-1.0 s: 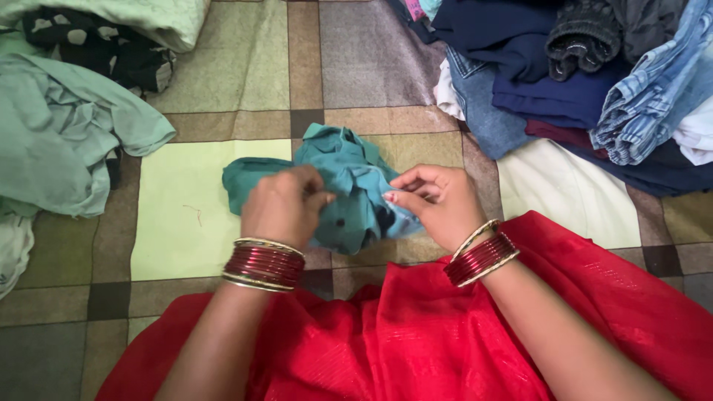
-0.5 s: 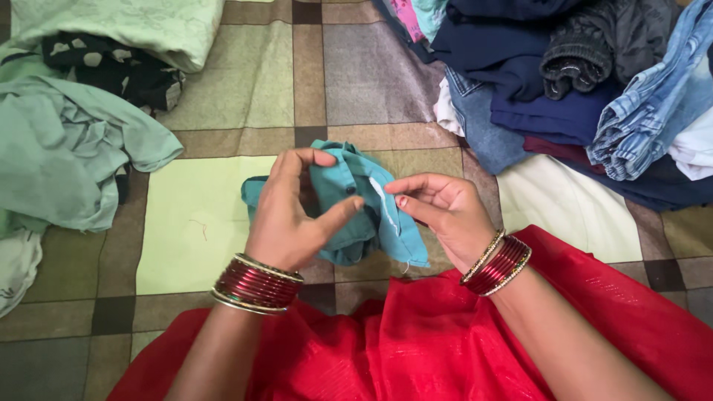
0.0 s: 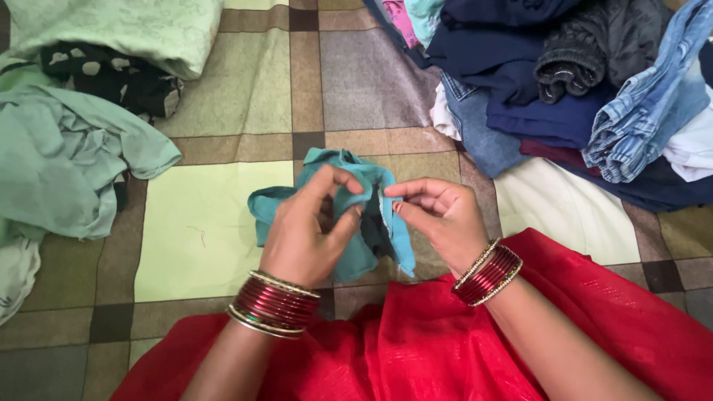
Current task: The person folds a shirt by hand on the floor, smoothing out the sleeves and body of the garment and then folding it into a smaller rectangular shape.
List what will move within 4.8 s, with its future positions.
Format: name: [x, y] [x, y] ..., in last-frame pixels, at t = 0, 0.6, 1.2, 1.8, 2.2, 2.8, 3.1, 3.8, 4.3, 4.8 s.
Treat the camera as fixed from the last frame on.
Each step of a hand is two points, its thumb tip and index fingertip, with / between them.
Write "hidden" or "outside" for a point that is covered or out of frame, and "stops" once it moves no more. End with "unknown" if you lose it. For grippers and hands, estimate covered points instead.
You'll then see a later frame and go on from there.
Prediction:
teal button-up shirt: [345, 209] [346, 209] [345, 211] [345, 213] [344, 211] [346, 210] [340, 207] [339, 209] [344, 216] [348, 225]
left hand: [360, 213]/[350, 190] [381, 221]/[364, 193] [370, 217]/[366, 207] [369, 220]/[364, 213] [369, 216]/[365, 212] [371, 215]/[371, 215] [374, 234]/[380, 191] [375, 238]/[360, 224] [365, 265]/[370, 255] [345, 269]/[354, 263]
right hand: [397, 207]/[390, 193] [389, 214]/[395, 196] [387, 216]/[393, 195] [388, 218]/[394, 196] [385, 224]/[389, 199] [387, 223]/[389, 204] [387, 230]/[382, 215] [389, 223]/[388, 213] [394, 227]/[391, 222] [388, 271]/[382, 266]

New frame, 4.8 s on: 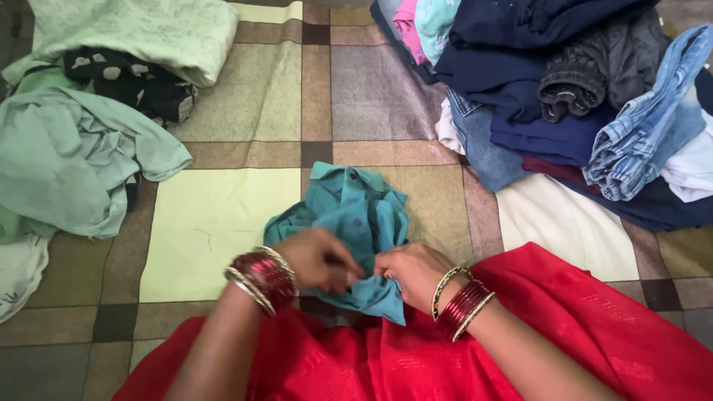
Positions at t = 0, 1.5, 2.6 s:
teal button-up shirt: [351, 232] [359, 203] [637, 208]
left hand: [347, 274]/[356, 269] [344, 227]/[349, 184] unknown
right hand: [389, 278]/[383, 274] [424, 227]/[436, 182] outside

